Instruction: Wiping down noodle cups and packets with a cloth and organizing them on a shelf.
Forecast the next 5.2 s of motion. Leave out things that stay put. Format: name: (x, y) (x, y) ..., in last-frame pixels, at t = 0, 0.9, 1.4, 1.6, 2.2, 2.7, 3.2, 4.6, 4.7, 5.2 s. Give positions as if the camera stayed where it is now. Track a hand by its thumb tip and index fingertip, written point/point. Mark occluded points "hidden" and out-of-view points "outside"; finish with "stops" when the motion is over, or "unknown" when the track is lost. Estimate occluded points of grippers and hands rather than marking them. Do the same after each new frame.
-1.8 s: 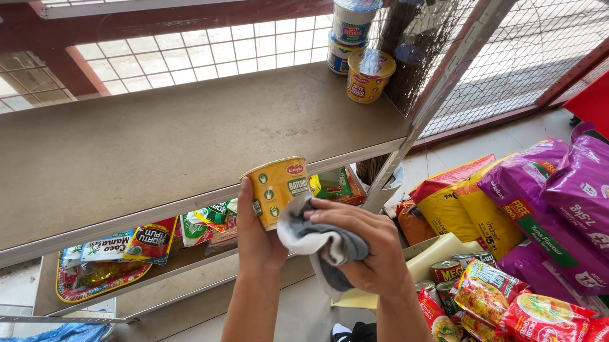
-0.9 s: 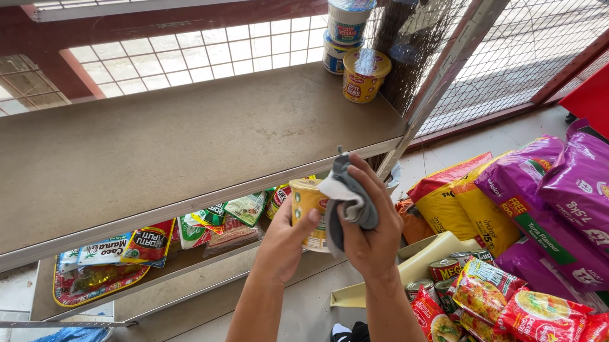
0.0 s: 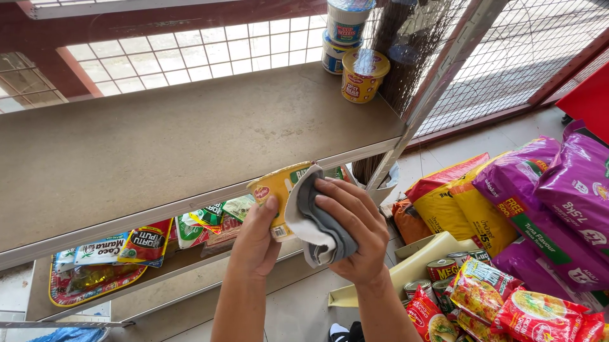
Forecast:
yellow Batchoy noodle cup: (283, 199) (324, 235) (283, 212) (258, 188) (285, 208) (327, 232) (300, 220) (326, 241) (327, 239) (297, 221)
gray and white cloth: (317, 219) (376, 195) (313, 205) (282, 229) (319, 207) (378, 189) (334, 201) (375, 190) (379, 189) (326, 196)
left hand: (270, 197)/(290, 188) (316, 242)/(324, 206) (277, 201)/(293, 179) (227, 188)/(269, 175) (276, 195)/(293, 183) (317, 228)/(325, 199) (297, 203)/(297, 177) (320, 233)/(330, 199) (326, 238)/(329, 192) (299, 209)/(280, 172)
right hand: (319, 235)/(321, 193) (382, 199)/(385, 173) (323, 222)/(322, 182) (298, 248)/(284, 213) (323, 213)/(333, 172) (388, 189)/(381, 182) (334, 204)/(344, 165) (376, 189)/(388, 165) (380, 185)/(391, 161) (325, 205)/(335, 165)

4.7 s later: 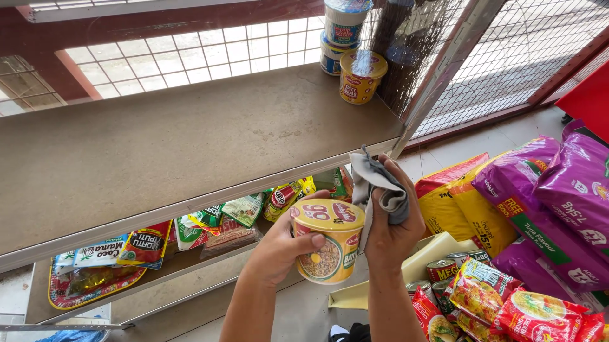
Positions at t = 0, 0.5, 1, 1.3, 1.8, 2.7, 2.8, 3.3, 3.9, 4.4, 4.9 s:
yellow Batchoy noodle cup: (326, 241) (297, 223) (266, 200) (287, 194) (305, 204) (310, 218) (320, 194) (313, 209) (346, 134) (341, 58) (340, 47)
gray and white cloth: (378, 190) (324, 198) (324, 223) (317, 209) (349, 211) (330, 218) (312, 234) (364, 204) (352, 244) (354, 234) (355, 234)
left hand: (325, 240)/(328, 194) (298, 211)/(279, 174) (219, 191)/(250, 174) (248, 202)/(274, 181) (267, 195)/(291, 182) (330, 225)/(299, 174) (336, 235)/(288, 172) (333, 240)/(277, 170) (388, 167)/(334, 113) (378, 90)/(344, 60) (379, 71)/(338, 56)
right hand: (378, 186)/(389, 162) (323, 207)/(333, 167) (320, 216)/(316, 191) (309, 230)/(345, 172) (334, 220)/(364, 187) (326, 227)/(320, 193) (310, 266)/(295, 218) (355, 186)/(355, 190) (339, 234)/(337, 228) (346, 227)/(343, 221) (344, 227)/(339, 221)

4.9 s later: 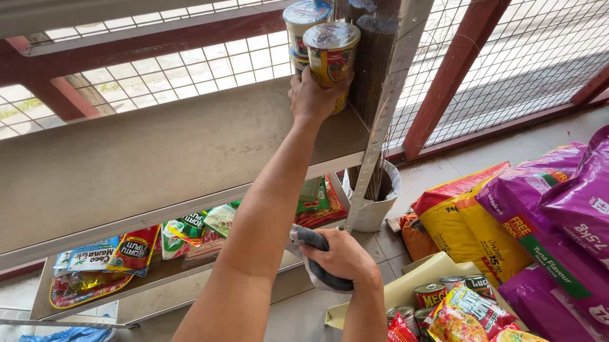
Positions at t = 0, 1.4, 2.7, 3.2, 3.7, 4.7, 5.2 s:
yellow Batchoy noodle cup: (331, 55) (334, 43) stops
gray and white cloth: (318, 256) (293, 271) outside (342, 339) (346, 341) (305, 320) (366, 237)
red and yellow Kasalo noodle packet: hidden outside outside outside outside (325, 207) (306, 194)
left hand: (350, 82)/(311, 68) (330, 136)/(298, 108) outside outside outside (272, 218)/(287, 193) (260, 191)/(273, 179)
right hand: (304, 249)/(304, 242) (284, 266)/(286, 256) outside/(338, 337) outside/(345, 330) outside/(346, 325) (303, 313)/(305, 305) (380, 229)/(370, 205)

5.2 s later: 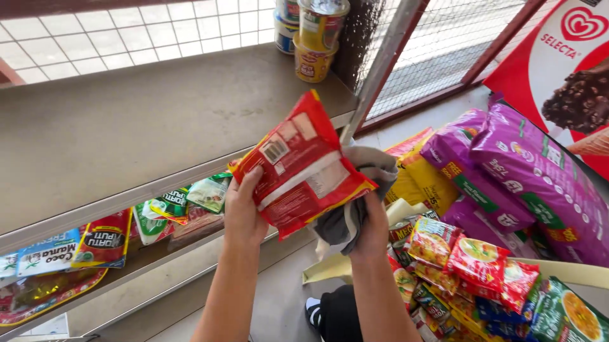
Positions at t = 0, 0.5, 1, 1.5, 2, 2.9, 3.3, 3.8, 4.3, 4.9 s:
gray and white cloth: (356, 198) (264, 189) (295, 161) (279, 168) (280, 174) (275, 174) (301, 164) (305, 165) (279, 177) (253, 201)
red and yellow Kasalo noodle packet: (301, 165) (247, 175) (274, 174) (250, 176) (261, 182) (259, 184) (275, 191) (274, 197) (255, 184) (258, 163)
left hand: (256, 168)/(264, 156) (246, 168)/(261, 156) (246, 172)/(277, 152) (241, 179)/(270, 149) (247, 183)/(272, 154) (233, 192)/(266, 157) (246, 198)/(278, 164) (239, 201)/(274, 165) (244, 190)/(267, 158) (241, 185)/(258, 162)
right hand: (368, 188)/(355, 170) (262, 207)/(271, 154) (292, 170)/(308, 151) (267, 200)/(282, 144) (269, 199)/(281, 149) (269, 199)/(292, 138) (286, 180)/(312, 129) (295, 181)/(315, 134) (280, 196)/(287, 148) (255, 238)/(239, 195)

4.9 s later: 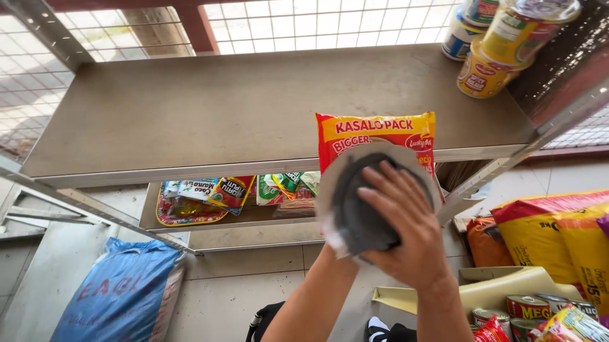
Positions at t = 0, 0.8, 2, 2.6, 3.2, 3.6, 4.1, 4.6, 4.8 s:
gray and white cloth: (369, 201) (404, 192) (393, 184) (405, 170) (412, 170) (418, 169) (429, 168) (434, 168) (411, 193)
red and yellow Kasalo noodle packet: (375, 161) (390, 179) (368, 181) (374, 173) (370, 172) (372, 166) (379, 171) (391, 179) (410, 175)
left hand: (349, 177)/(373, 160) (360, 178)/(394, 165) (331, 162)/(387, 146) (333, 173)/(382, 151) (348, 178)/(386, 157) (338, 169)/(385, 148) (350, 173)/(390, 153) (359, 181)/(396, 161) (388, 194)/(416, 182)
right hand: (358, 238)/(359, 191) (402, 211)/(408, 174) (388, 229)/(394, 171) (390, 199)/(428, 156) (388, 200)/(441, 155) (387, 206)/(429, 154) (407, 193)/(449, 152) (415, 191)/(451, 156) (418, 231)/(432, 164)

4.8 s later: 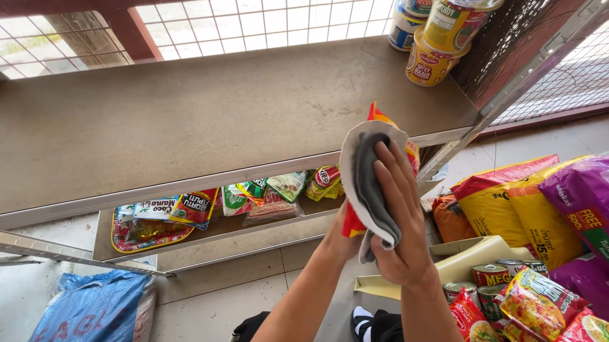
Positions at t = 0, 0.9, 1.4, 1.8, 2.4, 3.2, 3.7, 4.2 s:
gray and white cloth: (373, 185) (352, 175) (341, 192) (338, 183) (351, 182) (340, 189) (353, 190) (380, 163)
red and yellow Kasalo noodle packet: (373, 166) (363, 149) (328, 156) (343, 151) (355, 128) (348, 132) (349, 143) (339, 170)
left hand: (354, 187)/(380, 173) (325, 168)/(357, 145) (290, 166)/(340, 142) (320, 179)/(349, 155) (325, 155)/(357, 130) (321, 171)/(346, 138) (323, 188)/(343, 152) (321, 170)/(357, 148)
right hand: (383, 222)/(390, 155) (353, 207)/(382, 153) (328, 238)/(340, 178) (343, 212)/(343, 159) (337, 235)/(361, 157) (335, 235)/(358, 156) (345, 230)/(346, 172) (366, 214)/(384, 149)

